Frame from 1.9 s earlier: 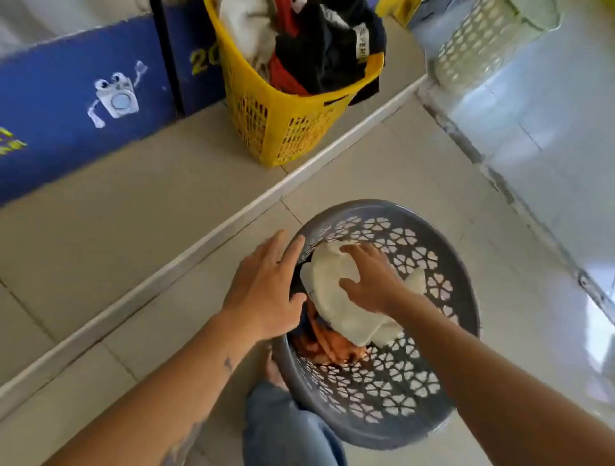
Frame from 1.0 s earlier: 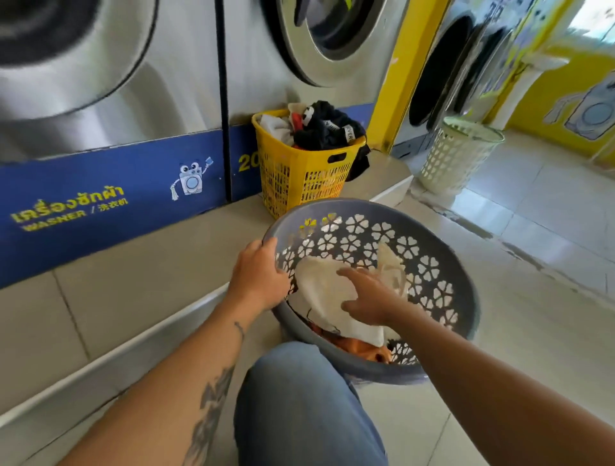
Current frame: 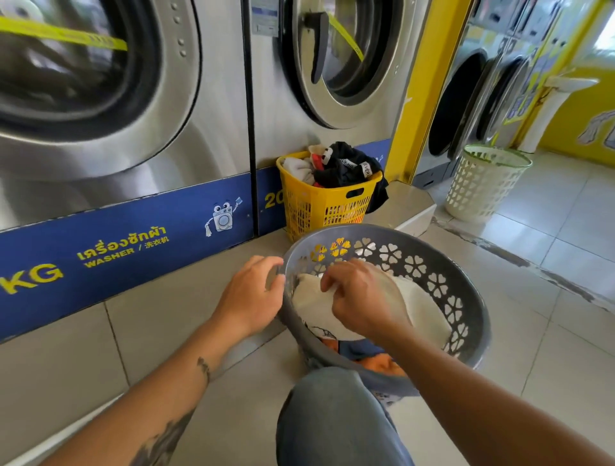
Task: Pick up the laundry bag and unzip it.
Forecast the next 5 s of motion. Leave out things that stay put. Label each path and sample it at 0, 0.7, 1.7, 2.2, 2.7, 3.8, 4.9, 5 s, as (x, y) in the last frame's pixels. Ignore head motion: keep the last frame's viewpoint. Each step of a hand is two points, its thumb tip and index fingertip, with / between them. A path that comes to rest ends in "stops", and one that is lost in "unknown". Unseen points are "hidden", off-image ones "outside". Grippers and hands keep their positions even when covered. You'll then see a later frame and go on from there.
cream mesh laundry bag: (384, 307) (300, 255) (142, 349) (157, 404) (174, 393) (151, 386) (151, 392) (159, 394)
left hand: (280, 272)/(284, 258) (242, 238)/(255, 248) (56, 288)/(46, 264) (117, 344)/(101, 315) (129, 349)/(167, 314) (107, 355)/(106, 320) (139, 355)/(177, 313) (139, 361)/(183, 314)
right hand: (346, 290)/(325, 290) (237, 272)/(225, 290) (133, 366)/(121, 358) (182, 349)/(172, 347) (202, 344)/(189, 344) (196, 318)/(196, 321) (208, 321)/(196, 316) (208, 320)/(196, 316)

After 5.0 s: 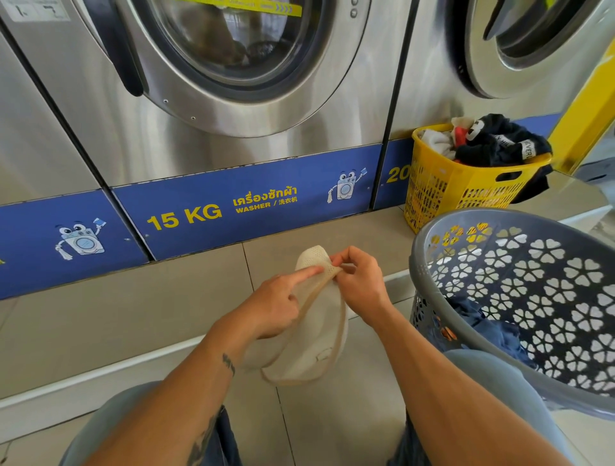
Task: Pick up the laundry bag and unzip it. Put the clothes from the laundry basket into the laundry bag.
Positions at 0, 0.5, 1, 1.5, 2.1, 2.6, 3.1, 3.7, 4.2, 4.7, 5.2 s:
cream mesh laundry bag: (307, 327) (341, 310) (383, 313) (383, 309) (384, 302) (371, 308) (380, 294) (379, 287) (365, 293) (365, 300) (369, 302)
orange garment: (448, 333) (448, 333) (448, 333) (495, 363) (488, 279) (484, 333) (489, 335) (502, 269) (408, 266) (413, 273) (424, 269)
left hand: (290, 296)/(325, 266) (335, 274)/(357, 251) (374, 266)/(386, 243) (385, 292)/(382, 243) (376, 272)/(395, 242) (363, 273)/(386, 259) (371, 258)/(387, 242) (374, 239)/(386, 213) (378, 245)/(395, 219) (383, 248)/(395, 222) (387, 250)/(397, 222)
right hand: (340, 277)/(332, 270) (401, 264)/(390, 243) (485, 320)/(469, 293) (459, 329)/(455, 328) (489, 219)/(485, 222) (478, 347)/(451, 300) (461, 313)/(451, 312) (485, 224)/(479, 215) (413, 297)/(393, 274) (428, 280)/(417, 237) (446, 277)/(445, 263)

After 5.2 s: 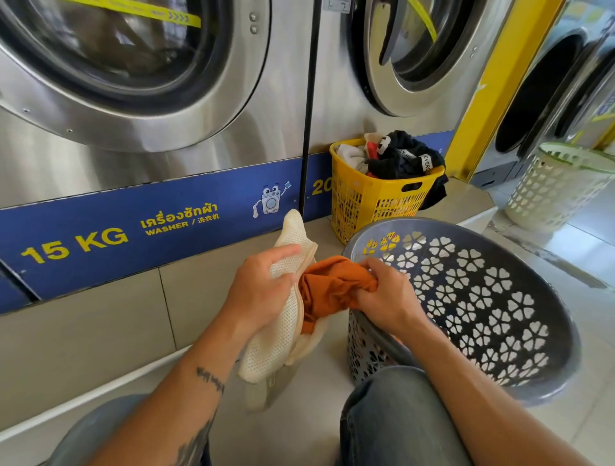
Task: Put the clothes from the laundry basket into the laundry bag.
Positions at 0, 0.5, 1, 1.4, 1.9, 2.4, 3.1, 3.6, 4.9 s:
cream mesh laundry bag: (277, 327) (282, 334) (284, 339) (280, 336) (281, 335) (264, 334) (276, 364) (297, 354) (306, 347)
orange garment: (329, 286) (333, 314) (326, 307) (343, 322) (314, 343) (293, 331) (290, 351) (307, 342) (315, 337)
blue garment: (423, 329) (423, 329) (423, 329) (423, 329) (423, 329) (423, 329) (423, 329) (423, 329) (457, 353)
left hand: (292, 270)/(301, 240) (286, 274)/(295, 244) (293, 279)/(300, 250) (282, 282)/(292, 251) (285, 281)/(294, 249) (250, 266)/(272, 240) (242, 303)/(260, 280) (296, 315)/(291, 281) (277, 284)/(305, 256)
right hand: (355, 289)/(354, 275) (345, 298)/(341, 255) (333, 301)/(340, 261) (343, 320)/(357, 274) (306, 358)/(291, 293) (312, 356)/(309, 328) (318, 328)/(302, 309) (402, 313)/(390, 286) (427, 350)/(419, 332)

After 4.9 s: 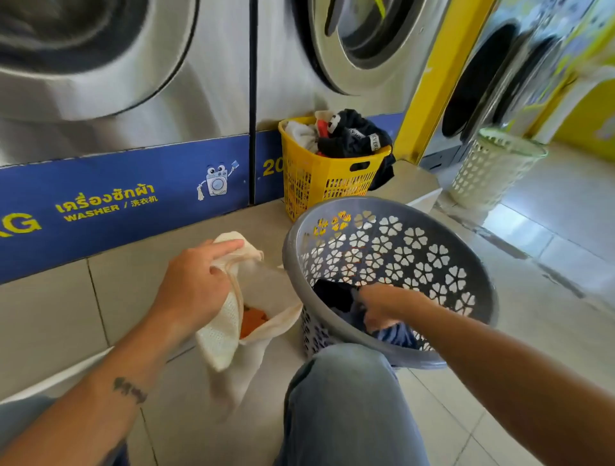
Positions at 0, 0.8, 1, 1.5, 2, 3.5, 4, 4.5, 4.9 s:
cream mesh laundry bag: (242, 331) (218, 332) (208, 342) (201, 337) (186, 340) (197, 351) (193, 350) (176, 354) (149, 384)
orange garment: (253, 321) (234, 327) (225, 332) (218, 337) hidden hidden hidden hidden hidden
blue garment: (384, 325) (265, 293) (274, 291) (246, 293) (245, 300) (231, 317) (229, 324) (217, 327) (175, 343)
left hand: (209, 267)/(241, 237) (185, 271)/(214, 240) (183, 276)/(212, 245) (175, 275)/(206, 238) (156, 277)/(190, 233) (169, 287)/(199, 242) (166, 289)/(198, 245) (140, 288)/(176, 240) (142, 318)/(163, 278)
right hand: (370, 325)/(363, 308) (296, 281)/(285, 245) (285, 294)/(301, 239) (292, 281)/(277, 265) (230, 313)/(223, 268) (292, 282)/(286, 257) (282, 306)/(265, 269) (258, 311)/(256, 287) (225, 308)/(227, 306)

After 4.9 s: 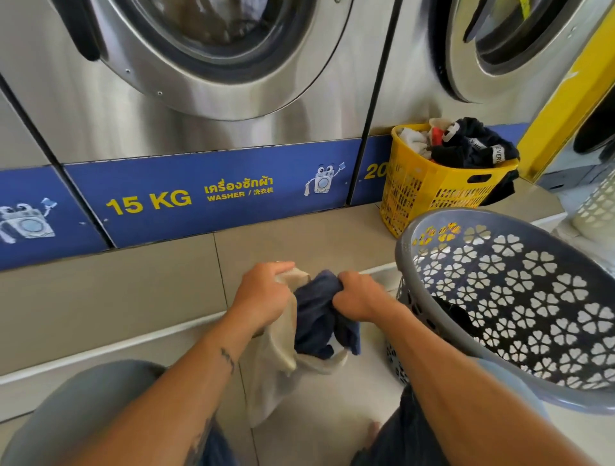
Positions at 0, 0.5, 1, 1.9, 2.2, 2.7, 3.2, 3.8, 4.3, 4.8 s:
cream mesh laundry bag: (277, 346) (300, 330) (321, 358) (348, 324) (370, 314) (373, 310) (383, 310) (355, 293) (350, 288) (337, 301)
blue garment: (320, 315) (314, 315) (326, 333) (365, 319) (384, 308) (389, 305) (400, 304) hidden hidden hidden
black garment: (454, 315) (454, 315) (454, 315) (454, 315) (456, 325) (446, 321) (452, 322) (452, 251) (396, 273) (435, 280)
left hand: (278, 289)/(294, 259) (271, 272)/(296, 242) (280, 307)/(298, 284) (349, 283)/(351, 244) (361, 272)/(361, 237) (369, 274)/(369, 250) (378, 272)/(382, 245) (369, 242)/(375, 197) (358, 245)/(363, 203) (352, 247)/(356, 200)
right hand: (338, 296)/(337, 295) (321, 334)/(319, 323) (341, 348)/(341, 335) (420, 270)/(404, 249) (445, 318)/(432, 285) (413, 337)/(413, 315) (451, 299)/(434, 290) (382, 283)/(372, 271) (399, 285)/(397, 258) (371, 306)/(366, 297)

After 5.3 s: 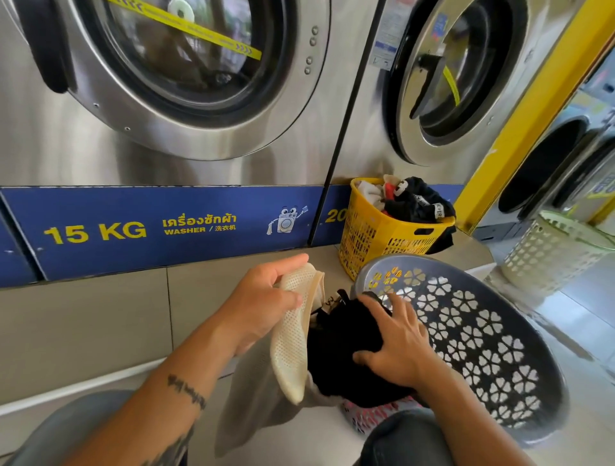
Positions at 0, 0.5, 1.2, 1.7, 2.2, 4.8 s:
cream mesh laundry bag: (281, 360) (274, 409) (228, 443) (242, 429) (243, 415) (287, 379)
black garment: (351, 351) (337, 365) (259, 393) (260, 388) (257, 394) (306, 373)
red garment: (375, 413) (375, 413) (375, 413) (375, 413) (375, 413) (413, 397)
left hand: (298, 299)/(308, 258) (262, 350)/(279, 317) (205, 366)/(233, 332) (220, 362)/(244, 328) (219, 359)/(244, 325) (284, 345)/(303, 326)
right hand: (355, 357)/(358, 298) (360, 347)/(344, 323) (235, 410)/(224, 389) (263, 412)/(259, 401) (240, 417)/(236, 397) (378, 373)/(367, 357)

